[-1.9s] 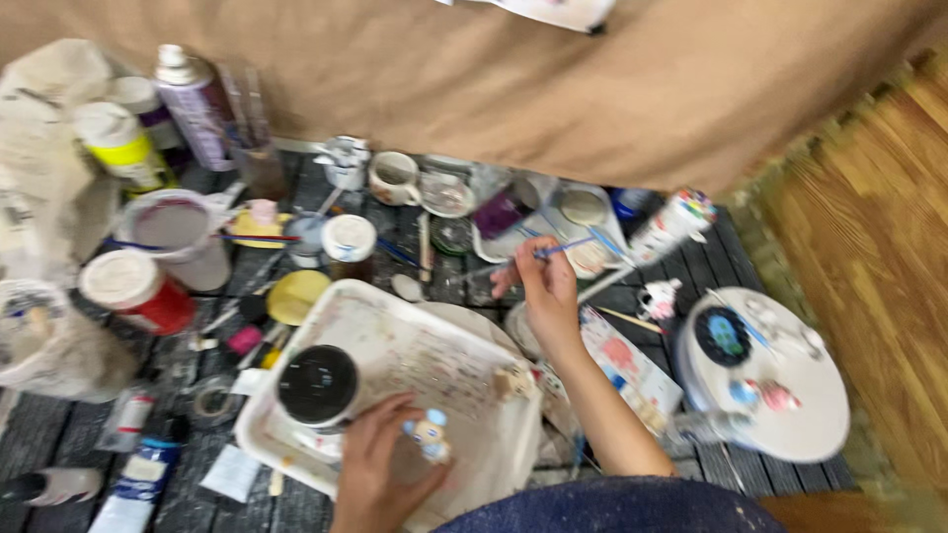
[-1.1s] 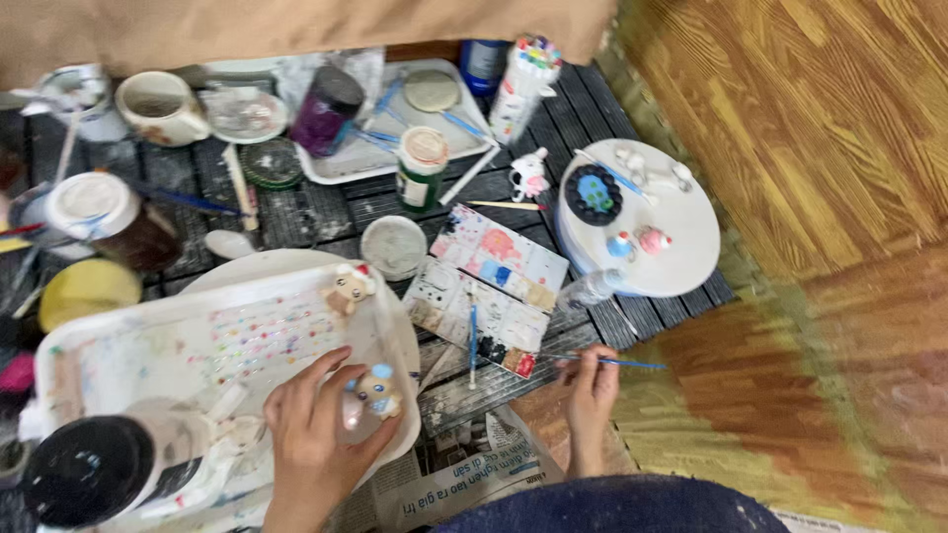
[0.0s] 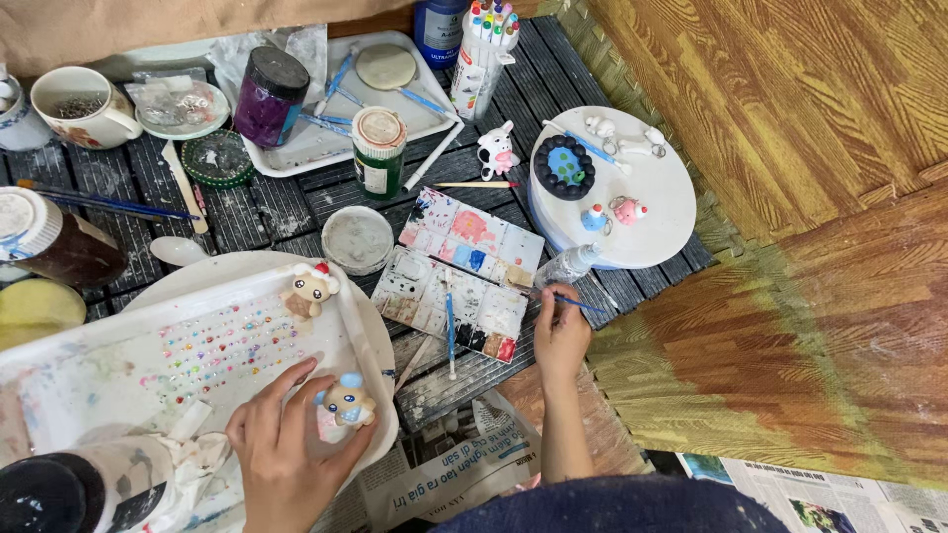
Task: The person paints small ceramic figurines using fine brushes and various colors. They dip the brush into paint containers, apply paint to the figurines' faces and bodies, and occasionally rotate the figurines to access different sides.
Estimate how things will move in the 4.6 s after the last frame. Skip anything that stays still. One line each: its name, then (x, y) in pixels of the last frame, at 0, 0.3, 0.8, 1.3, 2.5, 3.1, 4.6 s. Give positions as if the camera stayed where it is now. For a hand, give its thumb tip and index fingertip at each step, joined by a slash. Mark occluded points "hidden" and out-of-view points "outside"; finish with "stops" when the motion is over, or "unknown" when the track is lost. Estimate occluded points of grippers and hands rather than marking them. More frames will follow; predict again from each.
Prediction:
thin blue paintbrush: (555, 296) (554, 290) (555, 291) (557, 320) (465, 411) stops
tan figurine with blue ears: (347, 400) (345, 401) (341, 400) (337, 403) (331, 408) stops
left hand: (366, 424)/(328, 383) (366, 425)/(326, 385) (363, 422)/(322, 384) (359, 429)/(317, 388) (351, 433)/(305, 393) stops
right hand: (548, 292)/(552, 291) (547, 285)/(552, 285) (546, 286)/(549, 286) (548, 312)/(535, 308) (435, 417)/(433, 409) stops

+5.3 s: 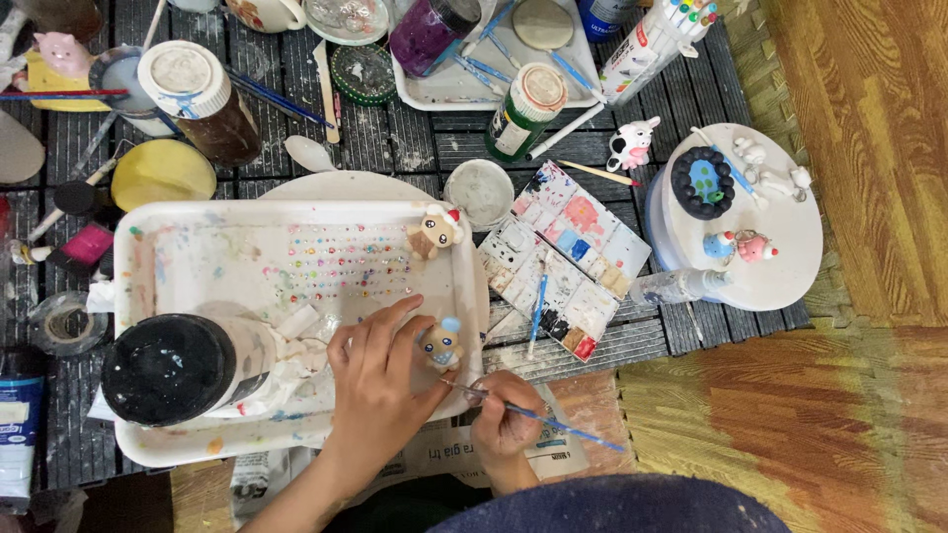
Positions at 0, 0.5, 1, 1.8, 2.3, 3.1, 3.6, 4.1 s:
thin blue paintbrush: (533, 415) (505, 419) (508, 418) (519, 421) (520, 417) (539, 400) (563, 383) (542, 377)
right hand: (493, 400)/(498, 392) (472, 397)/(484, 391) (475, 393)/(484, 389) (474, 394)/(481, 388) (477, 387)/(483, 386) (502, 389)/(505, 381) (541, 374)/(534, 371) (532, 371)/(521, 370)

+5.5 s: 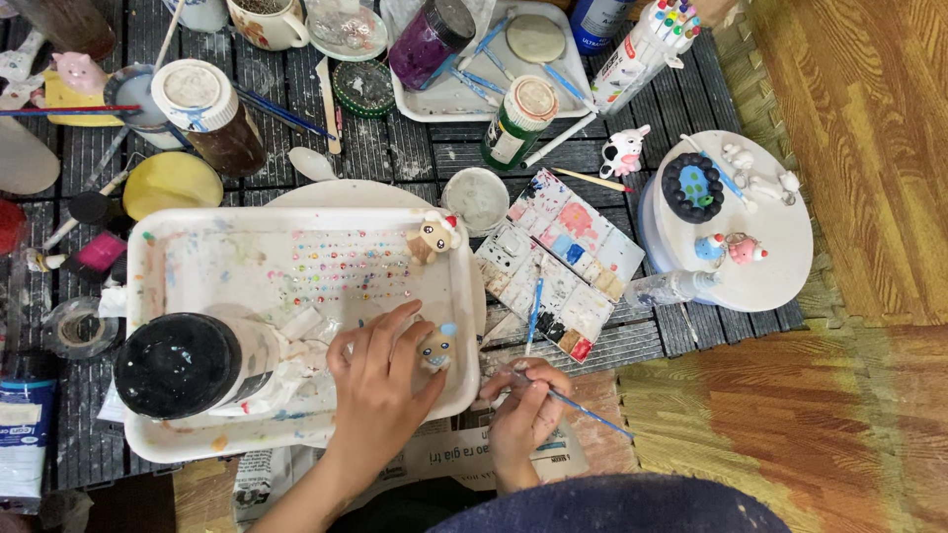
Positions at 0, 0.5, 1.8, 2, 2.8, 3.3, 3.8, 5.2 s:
thin blue paintbrush: (558, 395) (550, 383) (545, 404) (543, 402) (546, 404) (545, 400) (553, 378) (494, 364)
tan figurine with blue ears: (437, 349) (441, 353) (440, 359) (440, 359) (439, 359) (438, 359) (417, 354) (375, 354)
left hand: (439, 372)/(425, 329) (441, 379)/(429, 335) (451, 394)/(430, 334) (452, 394)/(429, 334) (450, 393)/(427, 332) (450, 393)/(427, 334) (438, 390)/(409, 326) (351, 386)/(399, 336)
right hand: (540, 382)/(532, 372) (523, 361)/(526, 351) (507, 389)/(511, 383) (511, 388)/(513, 382) (514, 388)/(514, 382) (512, 385)/(514, 377) (532, 367)/(532, 358) (466, 360)/(465, 351)

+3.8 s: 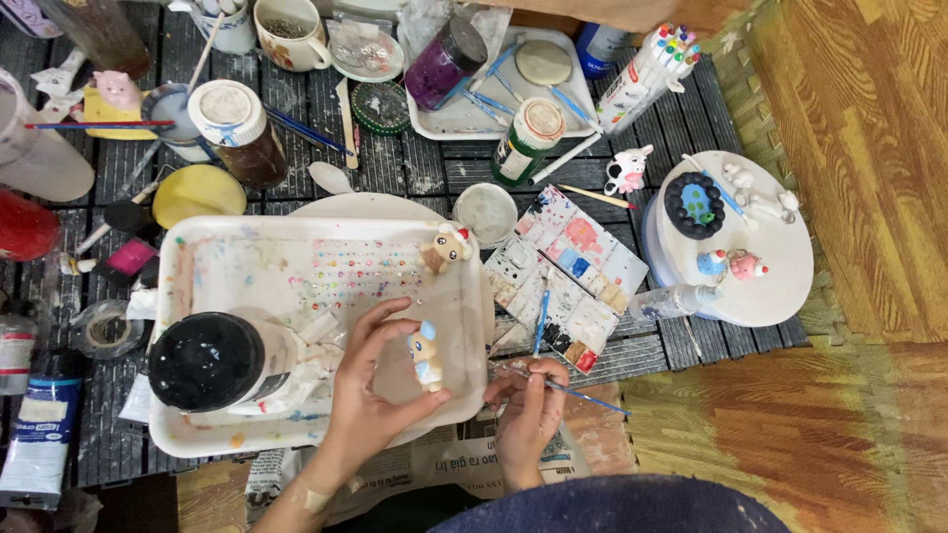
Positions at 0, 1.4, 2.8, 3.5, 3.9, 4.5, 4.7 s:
thin blue paintbrush: (557, 386) (500, 369) (497, 379) (491, 394) stops
tan figurine with blue ears: (425, 357) (385, 356) (389, 358) (390, 350) stops
left hand: (445, 393)/(418, 330) (362, 385)/(408, 340) (367, 384)/(412, 347) (364, 372)/(410, 327) (370, 370)/(409, 330) stops
right hand: (537, 375)/(537, 366) (472, 365)/(471, 357) (474, 372)/(465, 361) (458, 393)/(461, 382) (453, 394)/(454, 380) (461, 384)/(461, 375) (455, 390)/(457, 379)

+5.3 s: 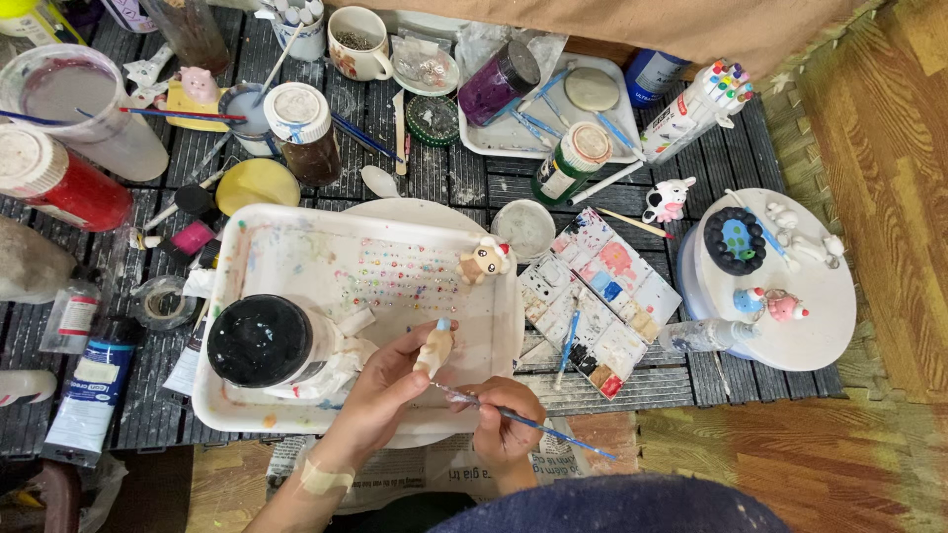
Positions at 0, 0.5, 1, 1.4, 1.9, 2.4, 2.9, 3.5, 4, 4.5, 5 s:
thin blue paintbrush: (521, 419) (523, 416) (523, 407) (523, 405) (535, 399) (553, 393) (557, 388) (570, 387) (560, 393) stops
tan figurine with blue ears: (434, 349) (434, 346) (432, 345) (432, 346) (433, 343) (458, 366) (464, 373) (457, 367) stops
left hand: (425, 375)/(443, 330) (425, 374)/(444, 329) (417, 366)/(441, 327) (416, 365)/(442, 330) (417, 364)/(435, 328) (474, 407)/(451, 336) (467, 399)/(454, 346) (461, 391)/(444, 345) stops
right hand: (484, 406)/(486, 394) (487, 405)/(489, 391) (489, 394)/(490, 385) (488, 390)/(490, 382) (513, 385)/(509, 377) (537, 374)/(537, 362) (544, 370)/(538, 354) (540, 375)/(535, 369) (526, 377)/(518, 372) (520, 379)/(512, 371) (515, 377)/(506, 370)

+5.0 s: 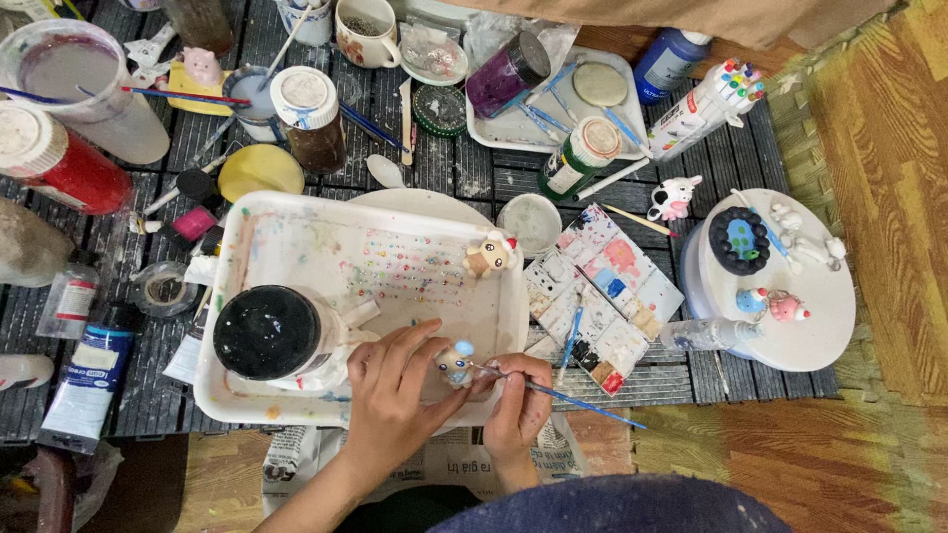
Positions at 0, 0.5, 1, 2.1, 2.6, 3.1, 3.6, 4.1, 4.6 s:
thin blue paintbrush: (555, 394) (558, 393) (568, 395) (540, 413) (541, 412) (551, 398) (486, 381) (487, 386) (484, 378)
tan figurine with blue ears: (455, 364) (454, 365) (456, 366) (454, 368) (455, 367) (448, 368) (383, 371) (394, 379) (409, 389)
left hand: (461, 387)/(442, 343) (460, 388)/(441, 344) (459, 391)/(444, 347) (454, 391)/(444, 351) (454, 390)/(446, 350) (458, 401)/(436, 345) (346, 404)/(416, 352) (344, 405)/(429, 351) (377, 433)/(430, 361)
right hand: (516, 376)/(508, 368) (522, 375)/(514, 369) (548, 370)/(545, 359) (512, 387)/(503, 378) (511, 387)/(506, 380) (533, 359)/(521, 342) (429, 391)/(452, 367) (423, 388)/(456, 371) (433, 376)/(465, 368)

